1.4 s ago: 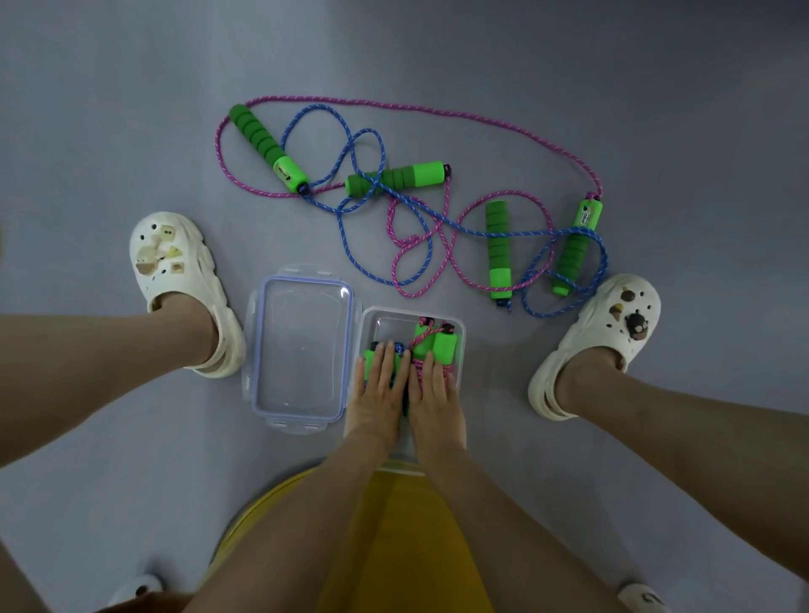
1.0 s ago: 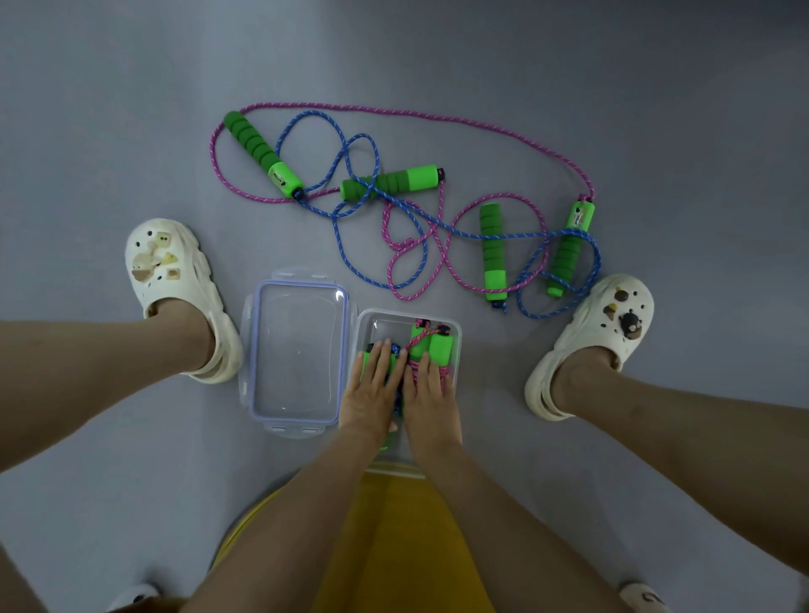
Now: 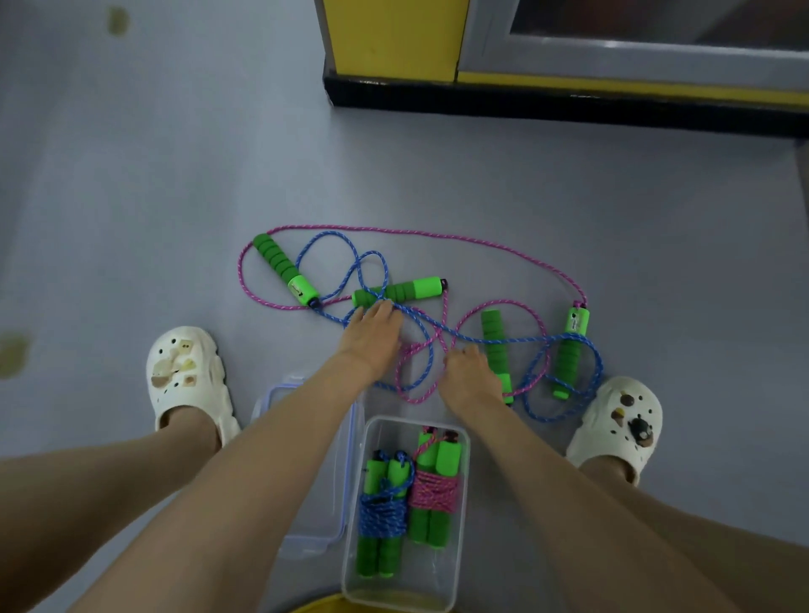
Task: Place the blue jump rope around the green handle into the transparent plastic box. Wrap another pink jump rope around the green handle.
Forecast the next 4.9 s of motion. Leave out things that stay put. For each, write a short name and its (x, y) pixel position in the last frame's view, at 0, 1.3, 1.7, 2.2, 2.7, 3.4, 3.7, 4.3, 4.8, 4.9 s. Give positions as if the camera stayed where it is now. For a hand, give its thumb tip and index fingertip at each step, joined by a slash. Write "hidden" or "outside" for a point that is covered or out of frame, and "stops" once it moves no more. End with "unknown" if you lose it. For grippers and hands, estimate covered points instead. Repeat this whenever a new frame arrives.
pink jump rope with green handles: (407, 298) (361, 208) (342, 255) (361, 225) (452, 273) (386, 284) (365, 282) (264, 231) (400, 299) (406, 308)
left hand: (389, 334)/(396, 305) (367, 247)/(350, 238) (369, 307)/(328, 265) (404, 284)/(394, 251) (461, 333)/(458, 275) (418, 341)/(402, 313) (429, 282)/(403, 295) (305, 185)/(287, 167) (423, 343)/(458, 234) (438, 361)/(472, 269)
right hand: (452, 370)/(451, 356) (489, 321)/(476, 350) (561, 281)/(537, 330) (476, 277)/(461, 291) (454, 332)/(435, 311) (488, 234)/(481, 255) (472, 246)/(473, 254) (439, 322)/(438, 362) (416, 349)/(401, 338) (435, 341)/(419, 316)

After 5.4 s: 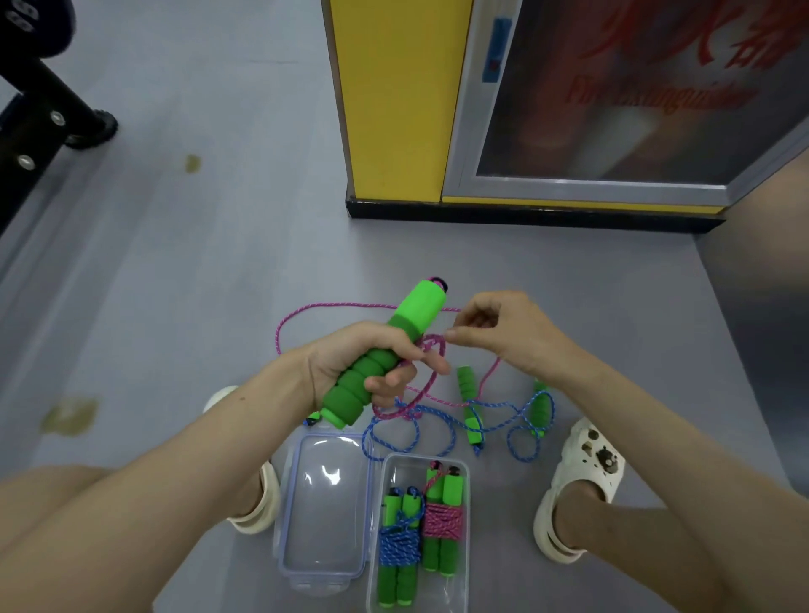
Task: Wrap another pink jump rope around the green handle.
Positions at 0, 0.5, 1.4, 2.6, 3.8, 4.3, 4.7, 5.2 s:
pink jump rope with green handles: (394, 345) (375, 312) (397, 322) (358, 308) (346, 283) (387, 320) (405, 351) (399, 343)
left hand: (422, 367)/(446, 378) (403, 293)/(433, 268) (421, 349)/(419, 293) (380, 326)/(396, 319) (382, 270)/(376, 261) (407, 349)/(394, 294) (427, 386)/(437, 368) (431, 352)/(485, 353)
right hand: (437, 336)/(452, 334) (443, 332)/(435, 352) (413, 355)/(404, 362) (467, 292)/(452, 305) (409, 403)/(405, 414) (417, 355)/(403, 367) (423, 348)/(417, 341) (434, 337)/(422, 330)

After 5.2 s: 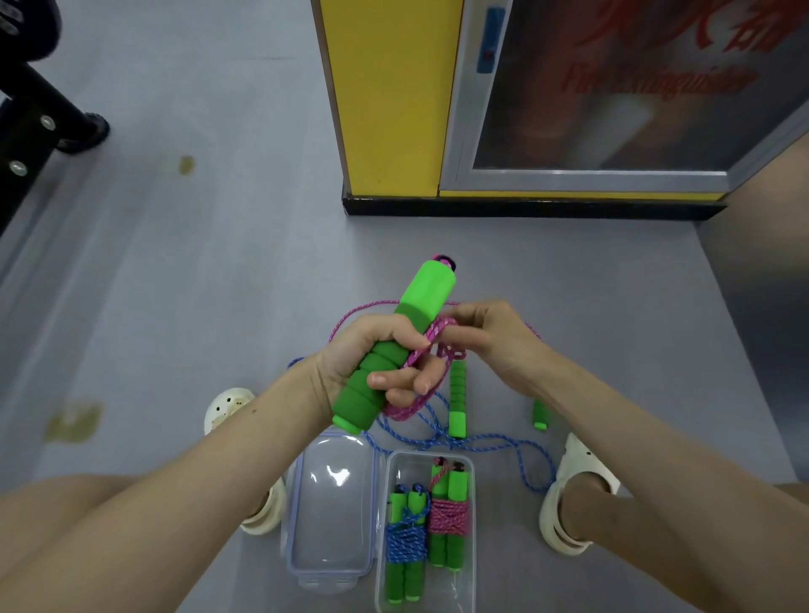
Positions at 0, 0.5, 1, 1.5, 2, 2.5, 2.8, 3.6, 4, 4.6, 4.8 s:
pink jump rope with green handles: (399, 344) (355, 304) (398, 325) (399, 354) (405, 348) (359, 287) (319, 259) (408, 358) (411, 351) (376, 310) (396, 332)
left hand: (432, 353)/(487, 352) (385, 286)/(380, 277) (429, 358)/(423, 317) (433, 374)/(437, 374) (441, 351)/(465, 365) (389, 269)/(377, 242) (354, 269)/(339, 245) (436, 385)/(424, 394) (448, 356)/(496, 354) (415, 315)/(405, 300) (435, 349)/(423, 325)
right hand: (435, 336)/(422, 329) (415, 363)/(413, 384) (416, 356)/(409, 362) (422, 352)/(434, 336) (440, 317)/(445, 318) (433, 368)/(428, 391) (427, 368)/(421, 388) (451, 350)/(445, 343) (452, 335)/(447, 328) (428, 396)/(419, 396) (433, 386)/(430, 386)

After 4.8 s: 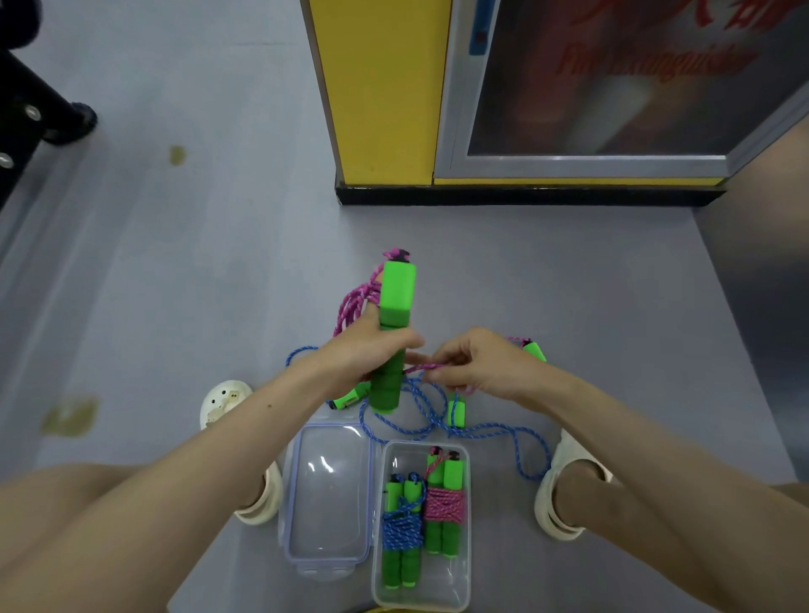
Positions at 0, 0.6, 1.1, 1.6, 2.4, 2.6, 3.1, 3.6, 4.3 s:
pink jump rope with green handles: (387, 322) (401, 355) (385, 304) (360, 291) (408, 354) (415, 349) (382, 288) (402, 313) (405, 350)
left hand: (425, 340)/(413, 315) (438, 358)/(482, 373) (414, 280)/(430, 247) (400, 311)/(383, 288) (439, 369)/(478, 377) (452, 348)/(505, 356) (419, 270)/(424, 237) (430, 350)/(421, 295) (430, 372)/(449, 377)
right hand: (424, 376)/(421, 377) (444, 324)/(448, 324) (435, 344)/(423, 352) (427, 361)/(423, 367) (439, 334)/(443, 335) (448, 311)/(438, 333) (435, 344)/(440, 364) (428, 353)/(419, 354) (456, 339)/(444, 329)

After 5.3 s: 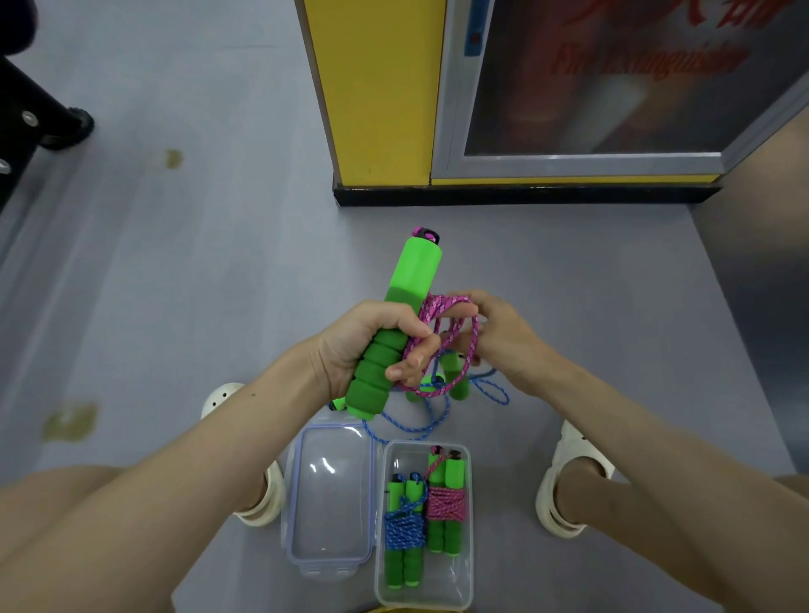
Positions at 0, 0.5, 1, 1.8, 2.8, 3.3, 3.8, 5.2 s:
pink jump rope with green handles: (410, 329) (405, 322) (399, 320) (446, 312) (448, 339) (448, 358) (460, 363) (468, 334)
left hand: (430, 348)/(472, 334) (426, 335)/(473, 318) (411, 318)/(450, 296) (384, 299)/(375, 289) (410, 332)/(399, 338) (434, 323)/(434, 335) (471, 338)/(472, 299) (482, 359)/(464, 323)
right hand: (444, 342)/(440, 309) (440, 342)/(447, 288) (435, 351)/(451, 346) (518, 277)/(531, 273) (466, 338)/(475, 340) (467, 315)/(461, 331) (454, 319)/(457, 294) (472, 266)/(465, 278)

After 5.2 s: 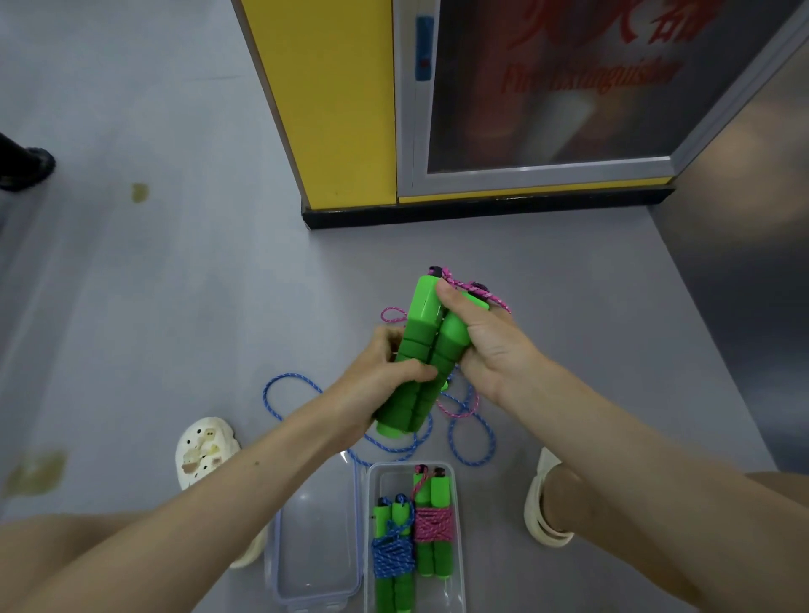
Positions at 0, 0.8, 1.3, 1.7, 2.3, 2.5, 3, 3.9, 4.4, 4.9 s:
pink jump rope with green handles: (430, 354) (420, 379) (423, 387) (422, 375) (415, 374) (414, 378) (417, 380) (412, 386) (405, 375) (395, 363)
left hand: (444, 379)/(426, 343) (396, 310)/(405, 320) (400, 324)/(408, 325) (443, 388)/(435, 349) (441, 391)/(436, 322) (445, 391)/(434, 337) (444, 394)/(454, 389) (427, 408)/(446, 407) (432, 395)/(448, 392) (415, 374)/(433, 367)
right hand: (427, 287)/(424, 298) (390, 333)/(394, 320) (389, 341)/(396, 331) (402, 324)/(408, 319) (424, 298)/(408, 315) (415, 305)/(402, 317) (405, 318)/(410, 324) (442, 298)/(448, 293) (417, 332)/(403, 299) (430, 335)/(409, 316)

